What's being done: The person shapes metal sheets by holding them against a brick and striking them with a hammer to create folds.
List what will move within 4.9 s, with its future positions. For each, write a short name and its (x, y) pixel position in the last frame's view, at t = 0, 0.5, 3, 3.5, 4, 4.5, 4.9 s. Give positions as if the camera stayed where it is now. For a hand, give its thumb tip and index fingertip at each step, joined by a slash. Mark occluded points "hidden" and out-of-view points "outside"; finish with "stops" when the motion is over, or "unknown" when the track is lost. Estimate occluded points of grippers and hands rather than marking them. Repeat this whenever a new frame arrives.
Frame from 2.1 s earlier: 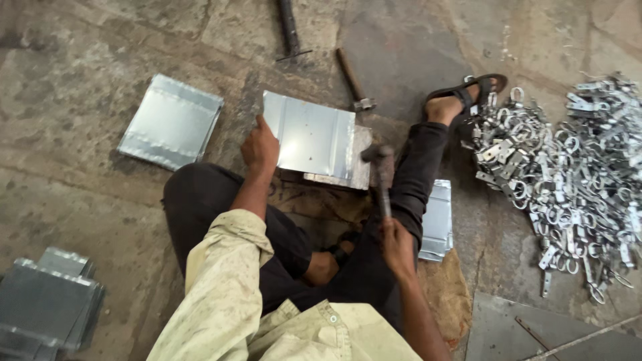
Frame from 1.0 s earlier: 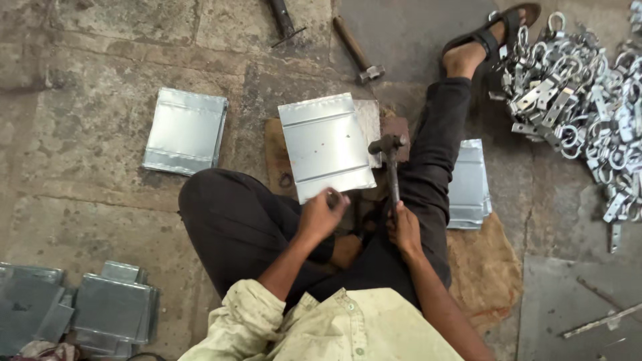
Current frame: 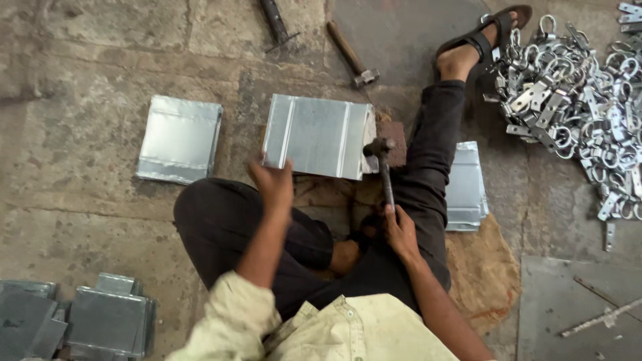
shiny metal sheet with folded edges: (318, 137) (322, 135) (304, 137) (305, 141) (305, 146) (307, 148) (307, 151)
ball-peen hammer with dark handle: (385, 178) (384, 176) (372, 185) (581, 285) (585, 192) (407, 158) (587, 261)
left hand: (288, 164)/(263, 152) (288, 127)/(271, 120) (275, 132)/(250, 118) (277, 135)/(249, 126) (276, 140)/(251, 130) stops
right hand: (389, 207)/(384, 217) (384, 207)/(384, 214) (381, 214)/(380, 215) (543, 276)/(507, 230) (523, 222)/(487, 213) (408, 197)/(399, 211) (515, 243)/(500, 199)

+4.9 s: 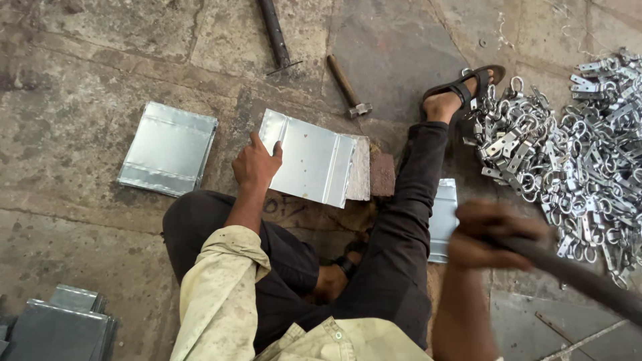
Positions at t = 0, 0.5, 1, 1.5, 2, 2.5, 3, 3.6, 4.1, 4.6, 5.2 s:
ball-peen hammer with dark handle: (572, 273) (539, 149) (379, 174) (484, 176) (448, 143) (409, 184) (377, 194) (372, 176) (383, 183) (441, 194) (418, 200)
right hand: (510, 255)/(495, 215) (489, 207)/(464, 214) (385, 205)/(376, 214) (436, 199)/(422, 195) (424, 187)/(410, 198) (394, 224)/(392, 220) (380, 221)/(380, 220) (385, 193)/(383, 202) (391, 200)/(387, 203) (421, 224)/(405, 218) (406, 227)/(395, 218)

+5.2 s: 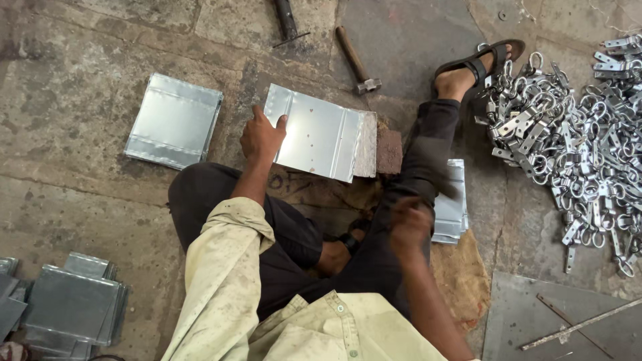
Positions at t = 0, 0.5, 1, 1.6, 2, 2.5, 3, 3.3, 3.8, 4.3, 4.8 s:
shiny metal sheet with folded edges: (313, 132) (312, 129) (312, 129) (310, 126) (310, 125) (311, 131) (312, 135) (316, 132) (328, 130) (320, 130) (313, 129)
ball-peen hammer with dark handle: (425, 180) (509, 216) (536, 222) (454, 200) (406, 165) (379, 149) (376, 136) (383, 176) (391, 186) (389, 183) (386, 180)
left hand: (285, 119)/(256, 109) (284, 115)/(255, 107) (283, 114)/(254, 106) (282, 113)/(253, 106) (281, 115)/(252, 107) (283, 115)/(256, 105) (286, 120)/(259, 108) (278, 120)/(264, 119) (280, 111)/(282, 111) (273, 99)/(275, 99) (282, 116)/(273, 109)
right hand: (411, 207)/(401, 198) (450, 219)/(428, 212) (466, 232)/(442, 226) (419, 220)/(405, 217) (393, 190)/(387, 199) (387, 174)/(382, 184) (386, 156)/(385, 165) (388, 187)/(377, 203) (396, 199)/(383, 215) unknown

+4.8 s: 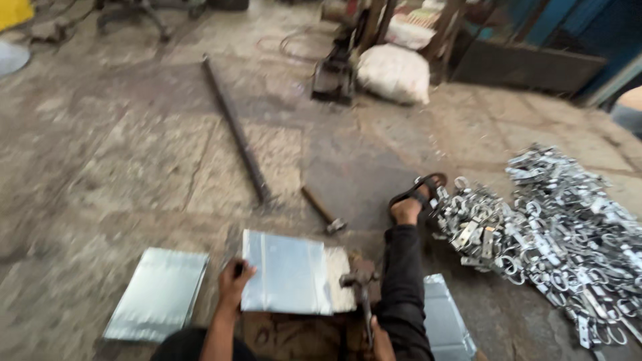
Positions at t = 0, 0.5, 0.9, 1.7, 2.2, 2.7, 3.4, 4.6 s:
ball-peen hammer with dark handle: (364, 303) (357, 296) (338, 302) (350, 302) outside (493, 289) (498, 285) (416, 235)
left hand: (256, 268)/(249, 264) (258, 278)/(234, 264) (270, 272)/(243, 270) (277, 265)/(244, 266) (274, 267)/(243, 269) (276, 268)/(248, 271) stops
right hand: (376, 307)/(366, 326) (360, 320)/(359, 333) (346, 328)/(349, 339) (360, 334)/(361, 348) (429, 328)/(416, 328) (469, 305)/(447, 305) (489, 314)/(458, 303) (419, 290)/(414, 308)

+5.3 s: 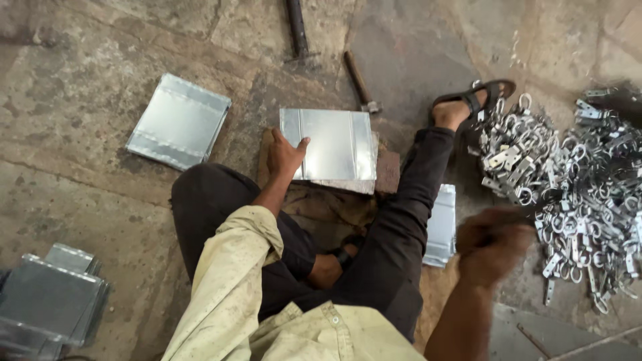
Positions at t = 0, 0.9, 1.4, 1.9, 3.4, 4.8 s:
shiny metal sheet with folded edges: (326, 144) (317, 148) (324, 150) (327, 160) (329, 158) (324, 162)
ball-peen hammer with dark handle: (562, 191) (532, 270) (504, 175) (392, 165) (567, 241) (558, 248)
left hand: (308, 139)/(277, 129) (300, 143)/(267, 134) (305, 149)/(270, 131) (307, 155)/(274, 133) (307, 152)/(273, 140) (304, 157)/(273, 149)
right hand: (509, 229)/(483, 227) (466, 244)/(446, 226) (464, 223)/(442, 220) (398, 218)/(389, 224) (522, 246)/(491, 227) (503, 238)/(478, 215)

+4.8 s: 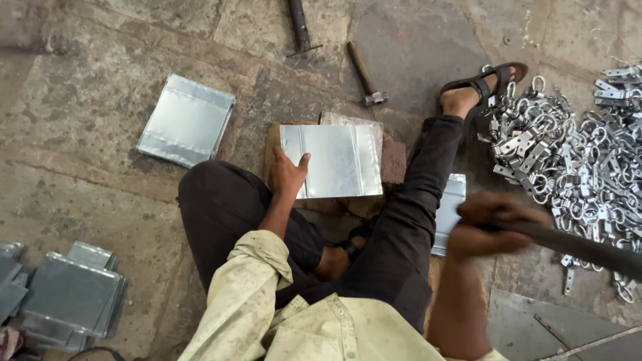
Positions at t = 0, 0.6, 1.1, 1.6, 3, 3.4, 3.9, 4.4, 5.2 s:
shiny metal sheet with folded edges: (330, 160) (331, 166) (333, 168) (333, 168) (338, 172) (335, 170) (334, 172) (338, 142) (321, 129)
ball-peen hammer with dark handle: (572, 246) (573, 243) (565, 158) (419, 138) (453, 121) (389, 162) (375, 169) (408, 192) (403, 181)
left hand: (310, 156)/(280, 150) (310, 161)/(280, 153) (313, 161)/(280, 153) (312, 162)/(278, 151) (317, 164)/(280, 150) (313, 165)/(280, 156) (313, 166)/(280, 156) (306, 157)/(289, 153) (309, 157)/(297, 157)
right hand: (511, 235)/(485, 212) (502, 239)/(472, 215) (478, 215)/(471, 204) (426, 191)/(411, 207) (444, 180)/(429, 189) (391, 199)/(390, 204) (391, 203)/(388, 212) (409, 218)/(397, 228) (391, 213)/(390, 217)

